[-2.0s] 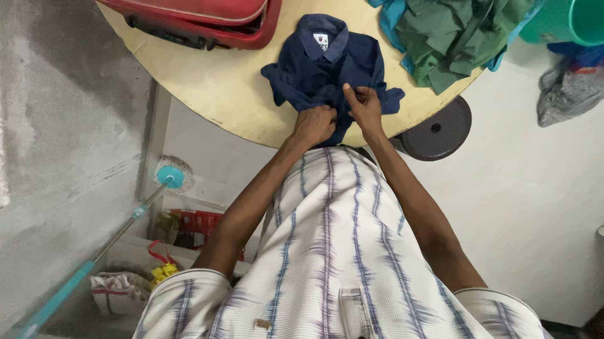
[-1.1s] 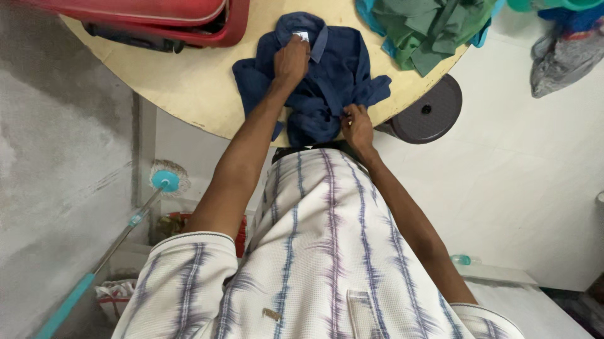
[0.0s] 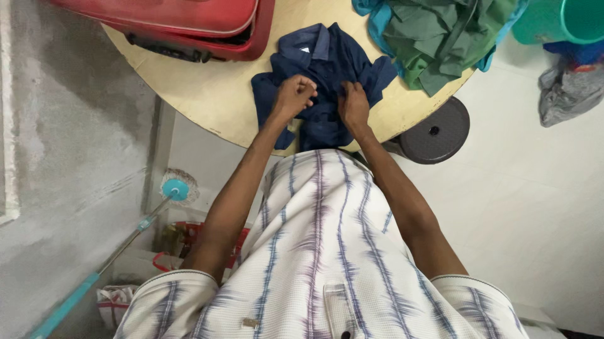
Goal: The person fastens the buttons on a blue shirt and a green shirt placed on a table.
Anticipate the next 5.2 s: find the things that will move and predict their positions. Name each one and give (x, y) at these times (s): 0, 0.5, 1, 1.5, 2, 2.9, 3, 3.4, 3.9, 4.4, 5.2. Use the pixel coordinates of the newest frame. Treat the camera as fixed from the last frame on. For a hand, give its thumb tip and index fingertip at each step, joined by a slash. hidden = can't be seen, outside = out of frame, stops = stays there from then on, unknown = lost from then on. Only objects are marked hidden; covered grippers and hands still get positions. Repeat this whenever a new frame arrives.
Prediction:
navy blue shirt: (321, 80) (314, 85) (313, 92) (314, 96) (312, 95) (313, 85) (313, 86) (309, 92) (312, 84) (314, 78) (315, 91)
left hand: (313, 86)/(313, 88) (320, 81)/(321, 84) (322, 95)/(320, 96) (322, 99)/(323, 100) (324, 101)/(325, 100) (314, 82)/(314, 83) (314, 85)/(314, 85) (325, 105)/(323, 100) (329, 95)/(325, 95) (330, 93)/(326, 92) (332, 95)/(330, 90)
right hand: (340, 92)/(342, 81) (334, 109)/(336, 98) (329, 103)/(331, 94) (328, 104)/(331, 103) (329, 106)/(328, 100) (324, 115)/(325, 104) (322, 115)/(326, 105) (329, 103)/(331, 98) (332, 94)/(332, 89) (336, 94)/(336, 91) (340, 96)/(336, 98)

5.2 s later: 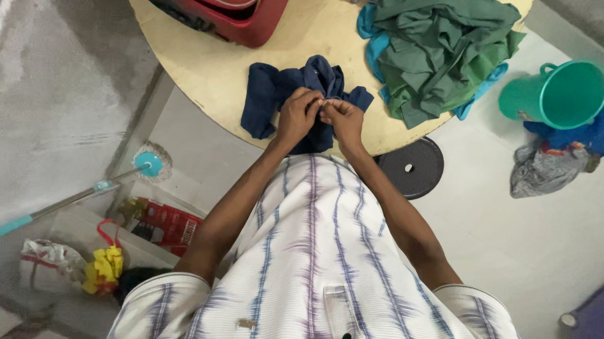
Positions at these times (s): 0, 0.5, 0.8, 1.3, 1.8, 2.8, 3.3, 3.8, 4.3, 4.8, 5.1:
navy blue shirt: (304, 92) (305, 84) (301, 86) (302, 89) (299, 86) (301, 92) (313, 76) (337, 57) (339, 39) (387, 41) (399, 47)
left hand: (319, 99)/(319, 95) (315, 101)/(317, 96) (317, 107)/(321, 101) (315, 104)/(319, 105) (318, 103)/(318, 102) (311, 94)/(284, 77) (287, 27)/(288, 28) outside (343, 66)/(324, 19) (308, 87)/(303, 53) (295, 72)/(297, 63)
right hand: (326, 104)/(322, 104) (328, 99)/(324, 102) (326, 97)/(327, 106) (328, 99)/(327, 106) (325, 98)/(324, 107) (334, 98)/(333, 107) (388, 51)/(383, 62) (356, 6)/outside outside outside outside

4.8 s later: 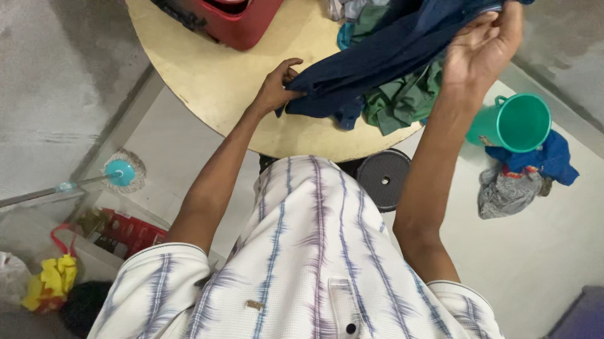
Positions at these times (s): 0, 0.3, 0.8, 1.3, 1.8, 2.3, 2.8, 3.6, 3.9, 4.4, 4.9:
navy blue shirt: (377, 58) (388, 65) (360, 57) (386, 50) (337, 71) (335, 82) outside outside outside hidden hidden
dark green shirt: (401, 99) (401, 99) (401, 99) (401, 99) (401, 99) (401, 99) (401, 99) (423, 15) (395, 15) (313, 48) (276, 79)
left hand: (304, 95)/(301, 62) (293, 79)/(295, 71) (332, 100)/(305, 51) (333, 65)/(337, 59) (310, 50)/(331, 50) (320, 78)/(312, 69) outside (330, 83)/(332, 80) (321, 85)/(324, 87) (284, 88)/(289, 85) (238, 91)/(242, 82)
right hand: (517, 0)/outside (500, 24)/(497, 26) (414, 28)/(408, 26) (451, 45)/(444, 48) (378, 90)/(359, 85) (359, 84)/(343, 77) outside (398, 74)/(402, 71) (342, 100)/(344, 95) (301, 121)/(298, 117) (306, 96)/(323, 83)

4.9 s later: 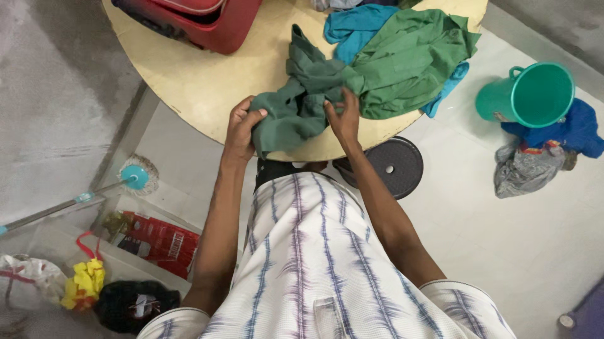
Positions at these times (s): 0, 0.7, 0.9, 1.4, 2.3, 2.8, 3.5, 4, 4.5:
dark green shirt: (300, 99) (283, 89) (276, 86) (268, 86) (275, 90) (272, 90) (266, 89) stops
left hand: (263, 112)/(267, 103) (230, 68)/(219, 57) (241, 83)/(226, 66) (275, 111)/(274, 102) (279, 110)/(281, 109) (264, 94)/(263, 93) (260, 113)/(266, 106) (262, 100)/(266, 107) (275, 109)/(271, 109)
right hand: (326, 102)/(342, 87) (307, 113)/(314, 117) (296, 106)/(302, 109) (289, 111)/(293, 109) (290, 115)/(286, 104) (290, 115)/(279, 112) (285, 120)/(279, 116) (269, 129)/(276, 116) (276, 116)/(274, 110)

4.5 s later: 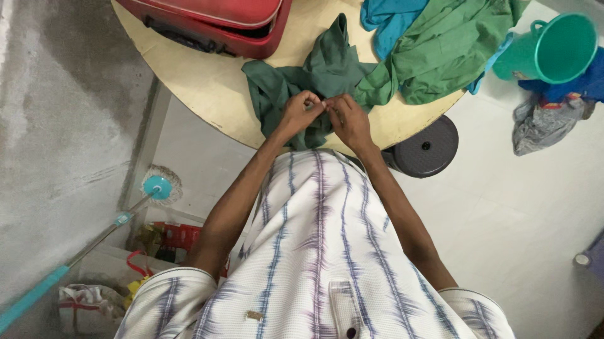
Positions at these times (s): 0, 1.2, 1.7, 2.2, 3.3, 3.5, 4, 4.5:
left hand: (323, 103)/(318, 103) (320, 103)/(320, 104) (318, 106)/(316, 107) (321, 101)/(322, 105) (325, 99)/(317, 96) (323, 100)/(319, 99) (312, 89)/(314, 90) (322, 91)/(321, 92)
right hand: (330, 111)/(328, 104) (332, 109)/(334, 106) (334, 111)/(331, 107) (334, 108)/(331, 104) (344, 104)/(346, 101) (346, 103)/(347, 100) (357, 103)/(360, 100) (336, 98)/(341, 86)

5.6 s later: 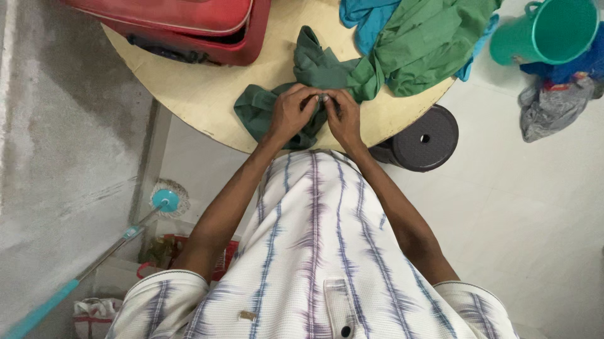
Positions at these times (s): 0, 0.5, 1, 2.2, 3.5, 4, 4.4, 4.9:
left hand: (316, 97)/(319, 91) (316, 100)/(316, 95) (311, 110)/(312, 108) (296, 99)/(293, 94) (306, 102)/(311, 102) (309, 103)/(309, 98) (310, 110)/(309, 101) (311, 105)/(308, 98)
right hand: (326, 98)/(324, 94) (326, 99)/(324, 95) (322, 96)/(322, 91) (340, 101)/(343, 103) (320, 111)/(315, 99) (322, 112)/(320, 99) (319, 110)/(319, 100) (317, 105)/(318, 101)

